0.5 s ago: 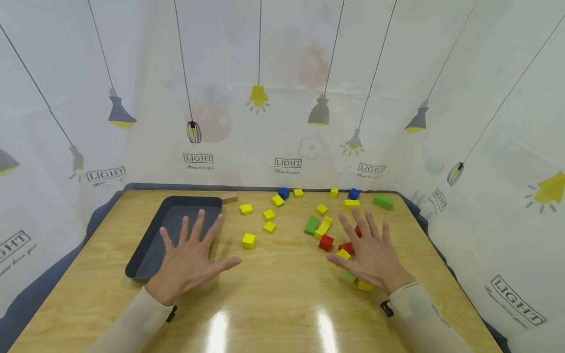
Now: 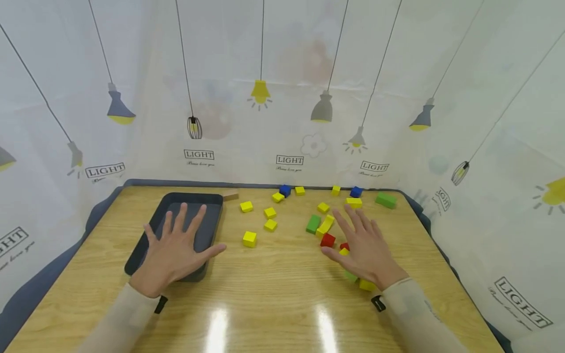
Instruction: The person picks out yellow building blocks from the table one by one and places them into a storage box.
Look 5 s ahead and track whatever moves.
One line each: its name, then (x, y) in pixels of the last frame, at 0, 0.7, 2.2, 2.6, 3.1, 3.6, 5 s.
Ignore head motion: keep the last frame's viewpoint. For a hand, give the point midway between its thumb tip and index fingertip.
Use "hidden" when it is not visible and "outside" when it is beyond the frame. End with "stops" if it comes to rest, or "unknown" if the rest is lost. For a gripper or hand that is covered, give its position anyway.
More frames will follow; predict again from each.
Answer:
yellow cube block: (250, 238) (250, 238) (250, 238) (247, 241) (241, 242) (198, 250) (192, 260)
left hand: (220, 222) (183, 211) (156, 224) stops
right hand: (326, 225) (296, 222) (243, 231) (243, 237) (240, 239) (204, 246) (243, 237)

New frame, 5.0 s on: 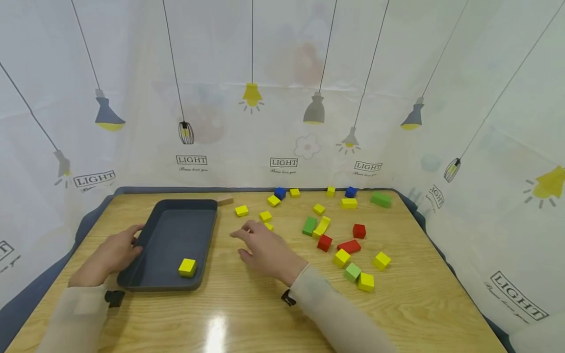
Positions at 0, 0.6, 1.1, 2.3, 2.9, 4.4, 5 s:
yellow cube block: (366, 281) (366, 281) (366, 281) (366, 276) (345, 261) (195, 245) (197, 245)
right hand: (239, 241) (306, 243) (341, 263) (354, 273) (333, 262) (197, 243) (196, 244)

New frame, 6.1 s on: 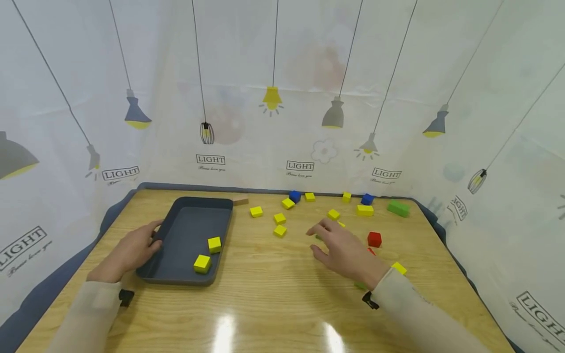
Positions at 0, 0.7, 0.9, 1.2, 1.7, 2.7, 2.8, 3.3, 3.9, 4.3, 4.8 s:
yellow cube block: (399, 269) (397, 269) (396, 269) (395, 269) (393, 267) (374, 249) (368, 246) (324, 235) (255, 237) (193, 256) (174, 270)
right hand: (309, 240) (362, 244) (371, 253) (379, 265) (380, 266) (363, 248) (359, 245) (320, 235) (253, 236) (198, 253) (180, 263)

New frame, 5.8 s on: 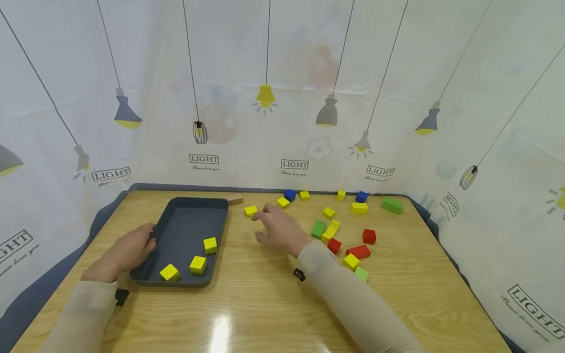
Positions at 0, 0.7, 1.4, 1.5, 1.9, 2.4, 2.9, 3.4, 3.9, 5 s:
flat yellow block: (275, 230) (274, 230) (269, 230) (266, 230) (257, 229) (230, 232) (192, 244) (188, 258) stops
right hand: (256, 225) (272, 230) (267, 230) (266, 229) (256, 229) (232, 230) (196, 242) (183, 246) (206, 239) (271, 217)

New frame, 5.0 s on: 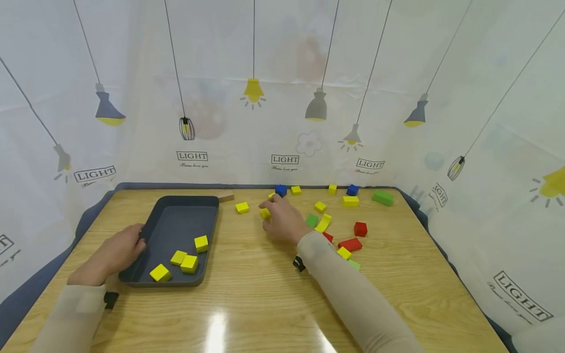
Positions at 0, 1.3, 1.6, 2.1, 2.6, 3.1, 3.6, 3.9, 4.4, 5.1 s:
flat yellow block: (265, 213) (262, 220) (260, 221) (250, 219) (228, 220) (202, 223) (198, 224) (203, 233) stops
right hand: (263, 213) (262, 219) (260, 219) (250, 218) (229, 219) (206, 221) (201, 221) (200, 221) (221, 216) (255, 206)

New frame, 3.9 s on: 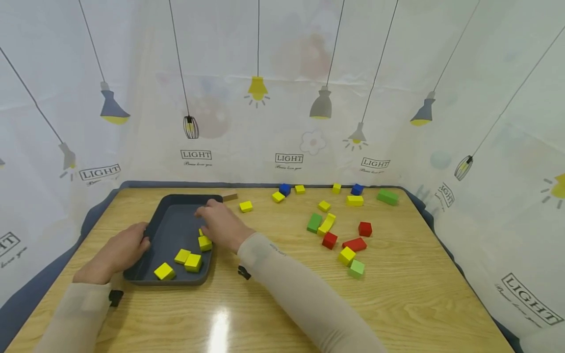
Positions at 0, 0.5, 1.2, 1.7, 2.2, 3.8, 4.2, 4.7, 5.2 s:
flat yellow block: (246, 206) (246, 206) (246, 206) (245, 206) (240, 212) (185, 237) (193, 244) stops
right hand: (204, 219) (225, 214) (259, 205) (248, 207) (242, 212) (191, 235) (193, 235) (225, 230) (271, 231)

